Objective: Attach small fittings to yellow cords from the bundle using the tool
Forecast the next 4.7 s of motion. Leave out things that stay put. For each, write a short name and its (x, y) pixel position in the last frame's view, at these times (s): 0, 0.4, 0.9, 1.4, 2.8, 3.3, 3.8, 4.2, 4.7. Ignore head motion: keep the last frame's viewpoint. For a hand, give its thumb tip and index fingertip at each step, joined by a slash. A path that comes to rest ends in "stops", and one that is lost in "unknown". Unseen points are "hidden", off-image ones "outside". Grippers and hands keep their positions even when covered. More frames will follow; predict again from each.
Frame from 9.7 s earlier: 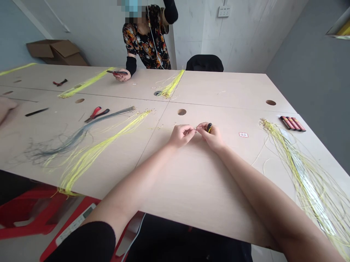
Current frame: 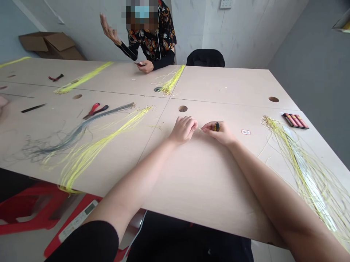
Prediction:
black and yellow hand tool: (217, 127) (214, 129) (213, 128) (215, 126) (216, 124) (217, 124) (212, 123) (215, 126) (206, 131)
left hand: (196, 125)/(194, 128) (198, 127)/(196, 130) (199, 129)/(198, 131) (202, 133)/(197, 136) (198, 124)/(199, 124) (201, 131)/(203, 130) (199, 123)/(198, 127) (200, 123)/(199, 129) (196, 121)/(198, 125)
right hand: (203, 131)/(202, 131) (202, 132)/(201, 133) (202, 132)/(205, 133) (202, 129)/(205, 131) (203, 128)/(204, 129) (204, 128)/(204, 130) (204, 130)/(203, 127) (208, 122)/(214, 130) (201, 120)/(205, 133)

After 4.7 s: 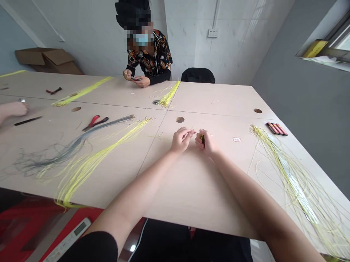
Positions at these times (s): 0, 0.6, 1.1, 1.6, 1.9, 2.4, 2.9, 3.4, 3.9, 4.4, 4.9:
black and yellow hand tool: (203, 139) (201, 138) (203, 140) (202, 141) (201, 139) (200, 138) (205, 132) (208, 131) stops
right hand: (198, 129)/(202, 141) (202, 128)/(200, 140) (199, 135)/(203, 142) (196, 135)/(201, 143) (196, 134)/(202, 142) (195, 135)/(200, 142) (198, 134)/(203, 140) (196, 132)/(197, 131) (197, 132)/(197, 132) (197, 131)/(196, 134) (199, 130)/(199, 133)

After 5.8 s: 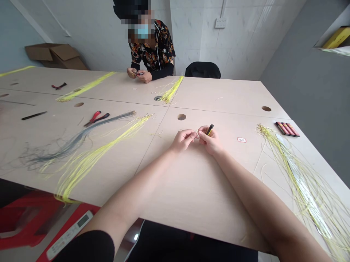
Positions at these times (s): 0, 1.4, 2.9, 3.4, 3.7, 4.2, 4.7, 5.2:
left hand: (197, 133)/(197, 140) (198, 136)/(202, 135) (199, 133)/(197, 140) (195, 136)/(191, 136) (194, 133)/(196, 128) (196, 132)/(197, 133) (195, 132)/(196, 134) (195, 133)/(194, 135)

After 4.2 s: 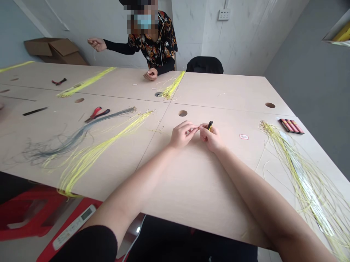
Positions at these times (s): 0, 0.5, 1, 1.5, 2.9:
black and yellow hand tool: (210, 125) (212, 125) (211, 125) (213, 126) (223, 119)
thin yellow cord: (199, 127) (199, 127) (198, 128) (198, 126) (206, 125)
right hand: (199, 127)/(201, 130) (202, 125)/(202, 127) (201, 126)/(201, 128) (201, 127)/(202, 127) (212, 118)/(215, 121)

